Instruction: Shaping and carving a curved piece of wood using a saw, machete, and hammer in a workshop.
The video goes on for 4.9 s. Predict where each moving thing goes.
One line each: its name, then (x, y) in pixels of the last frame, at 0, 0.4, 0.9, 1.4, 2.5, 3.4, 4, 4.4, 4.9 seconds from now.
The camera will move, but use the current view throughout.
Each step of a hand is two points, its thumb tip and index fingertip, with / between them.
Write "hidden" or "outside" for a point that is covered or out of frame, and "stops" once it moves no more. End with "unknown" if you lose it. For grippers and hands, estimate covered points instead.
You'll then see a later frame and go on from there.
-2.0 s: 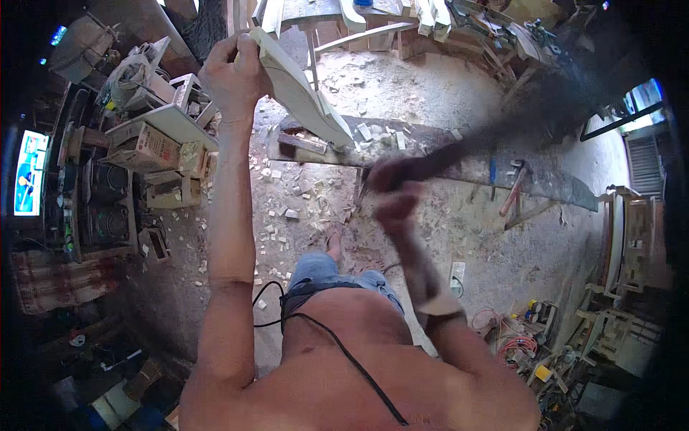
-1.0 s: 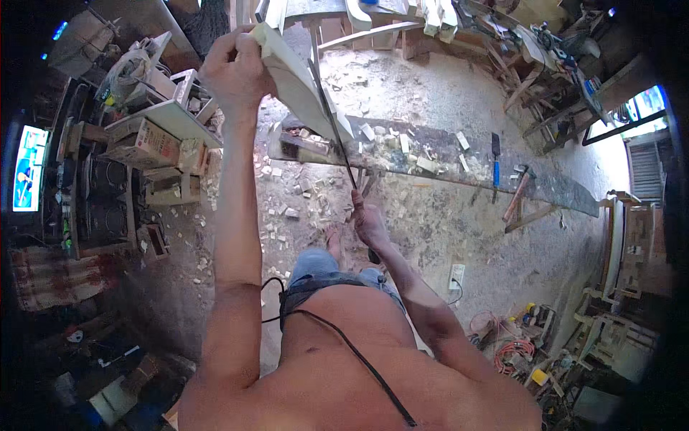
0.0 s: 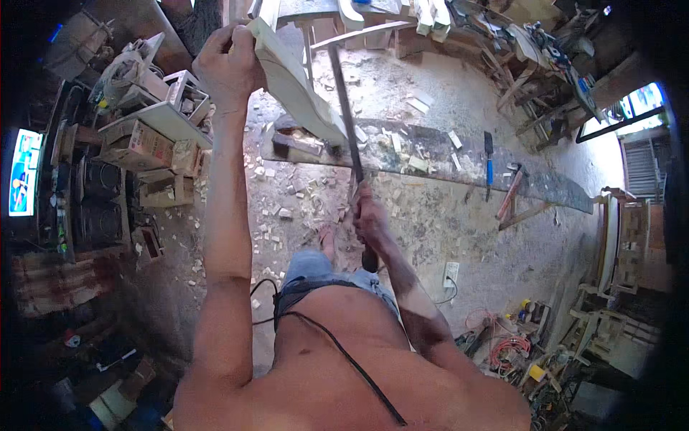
curved pale wood piece: (293, 88) (302, 82) (295, 79) (301, 81) (302, 72) (314, 74) (325, 71) stops
long dark machete: (351, 135) (509, 173) (350, 116) (336, 135) (348, 144) (489, 131) (458, 102) (357, 151) (526, 123)
left hand: (241, 28)/(246, 21) (254, 19)/(259, 11) (241, 24)/(248, 17) (252, 21)/(256, 14) (257, 19)/(263, 13) (272, 7)/(273, 2) outside (306, 1)/outside outside
right hand: (363, 186)/(360, 216) (435, 177)/(420, 149) (367, 173)/(360, 206) (351, 193)/(350, 220) (363, 183)/(361, 220) (411, 185)/(382, 172) (428, 152)/(400, 177) (355, 191)/(359, 210) (477, 137)/(423, 145)

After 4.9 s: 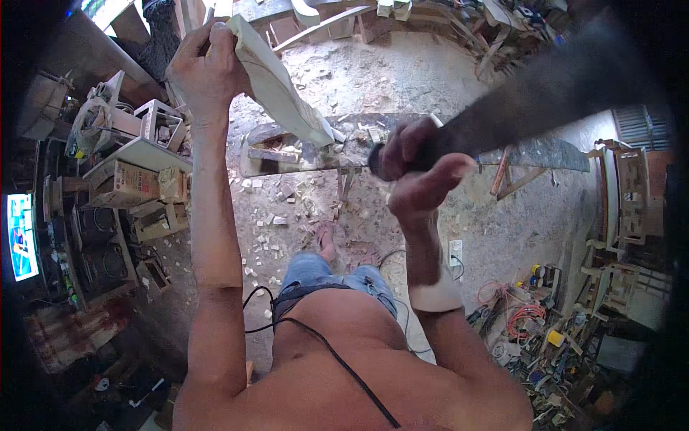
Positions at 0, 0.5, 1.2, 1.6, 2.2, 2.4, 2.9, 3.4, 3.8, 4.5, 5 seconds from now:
curved pale wood piece: (277, 91) (279, 112) (301, 173) (340, 214) (348, 221) (342, 199) (268, 81) (254, 132) (268, 144) (261, 140) (260, 145)
long dark machete: (506, 113) (332, 158) (340, 171) (356, 185) (372, 193) (420, 204) (433, 174) (368, 166) (569, 203) (504, 193) (351, 172)
left hand: (218, 24)/(218, 18) (239, 92)/(234, 76) (287, 193)/(274, 169) (366, 288)/(356, 279) (328, 159)/(348, 172) (315, 149)/(337, 155) (298, 113)/(278, 97) (173, 108)/(164, 104) (191, 128)/(191, 113) (205, 108)/(200, 107) (196, 129)/(190, 121)
right hand: (447, 144)/(391, 154) (354, 206)/(356, 240) (353, 205)/(349, 236) (365, 215)/(350, 234) (371, 235)/(378, 245) (416, 234)/(413, 225) (421, 238)/(413, 239) (390, 233)/(386, 226) (468, 277)/(409, 248) (460, 276)/(401, 276) (373, 216)/(368, 247)

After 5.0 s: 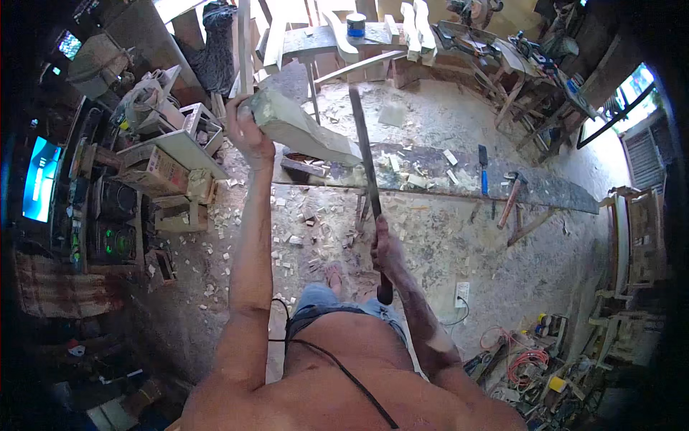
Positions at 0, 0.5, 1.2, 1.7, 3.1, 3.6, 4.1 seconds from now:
curved pale wood piece: (303, 130) (321, 126) (313, 131) (314, 127) stops
long dark machete: (370, 175) (340, 154) (340, 168) (359, 176) (345, 159) (340, 167) (354, 177)
left hand: (258, 105)/(254, 100) (274, 103)/(275, 90) (262, 113)/(261, 99) (270, 104)/(268, 99) (264, 102)/(264, 91) (265, 106)/(263, 95) (269, 99)/(267, 88)
right hand: (384, 215)/(376, 245) (374, 222)/(364, 234) (363, 224)/(366, 247) (365, 227)/(365, 241) (364, 218)/(358, 250) (359, 219)/(360, 249) (364, 224)/(362, 234)

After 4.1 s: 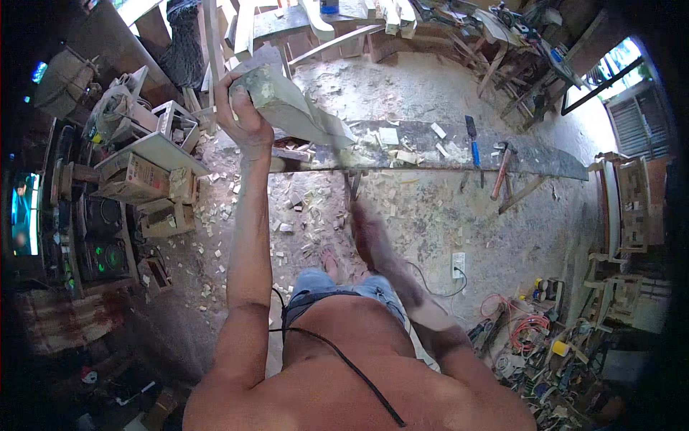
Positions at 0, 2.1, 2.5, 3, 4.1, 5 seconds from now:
curved pale wood piece: (293, 112) (301, 126) (283, 129) (303, 112) (345, 118) (387, 130)
long dark machete: (344, 162) (327, 148) (341, 152) (426, 214) (509, 167) (433, 95)
left hand: (246, 90)/(242, 77) (219, 123)/(215, 110) (204, 121)/(192, 116) (204, 82)/(223, 63) (259, 120)/(243, 114) (338, 145)/(342, 160)
right hand: (361, 212)/(359, 221) (353, 210)/(348, 227) (357, 214)/(362, 211) (429, 258)/(432, 265) (499, 188)/(496, 197) (460, 136)/(463, 142)

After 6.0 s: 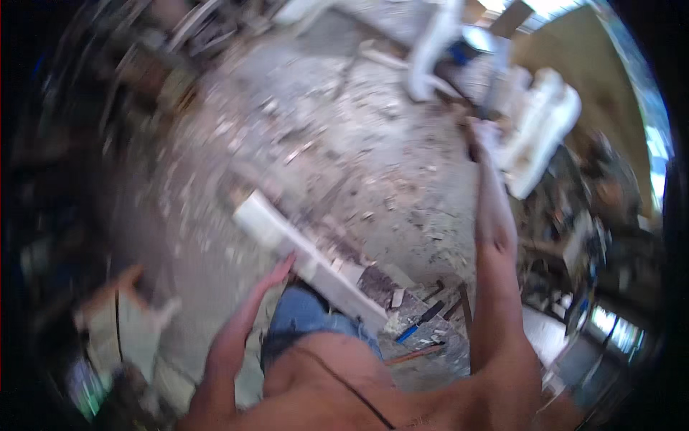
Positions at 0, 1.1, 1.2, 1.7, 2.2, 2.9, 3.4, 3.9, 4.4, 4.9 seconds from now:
curved pale wood piece: (308, 262) (331, 328) (331, 328) (331, 328) (290, 265) (420, 352) (408, 338) (363, 311) (351, 313) (308, 280)
long dark machete: (490, 92) hidden hidden hidden hidden hidden hidden (457, 120) stops
left hand: (288, 267)/(287, 263) (301, 304)/(291, 305) (298, 303)/(289, 305) (266, 302)/(261, 305) (263, 265)/(252, 255) (362, 286)/(349, 253) (269, 288)/(254, 274) (247, 224)/(222, 204) (277, 244)/(264, 224) (225, 303)/(222, 300)
right hand: (442, 108)/(454, 117) outside outside outside (342, 297)/(361, 276) (392, 397)/(415, 395) (395, 383)/(415, 376) (391, 356)/(404, 340) (378, 370)/(393, 354) (369, 317)/(380, 299)

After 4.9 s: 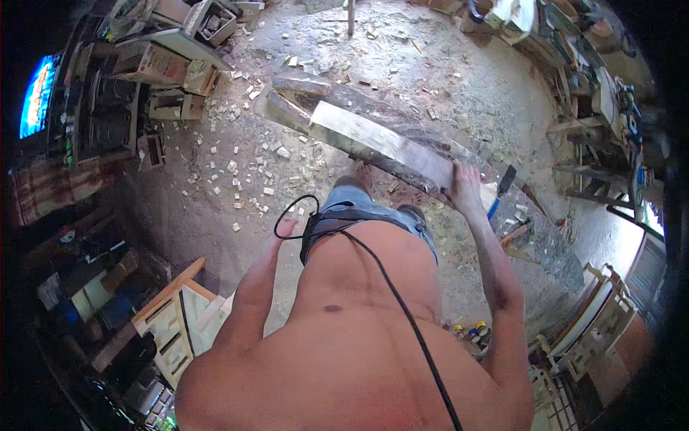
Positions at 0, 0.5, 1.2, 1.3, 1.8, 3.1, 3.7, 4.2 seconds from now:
wooden-handled claw hammer: (516, 234) (516, 234) (505, 237) (507, 239) (501, 271) (455, 237) (466, 235) (492, 257)
blue-handled wide chisel: (501, 193) (501, 193) (501, 193) (501, 193) (510, 219) (351, 111) (339, 106) (338, 107)
left hand: (296, 222)/(292, 222) (325, 180)/(321, 180) (461, 202)/(467, 196) (474, 207)/(484, 205) (504, 231)/(513, 229) (373, 109)/(369, 111) (363, 104)/(358, 106) (361, 103)/(354, 107)
right hand: (450, 189)/(457, 162) (430, 171)/(433, 157) (486, 240)/(490, 246) (484, 238)/(485, 243) (472, 271)/(470, 271) (461, 222)/(459, 227) (478, 211)/(466, 206) (502, 211)/(487, 216)

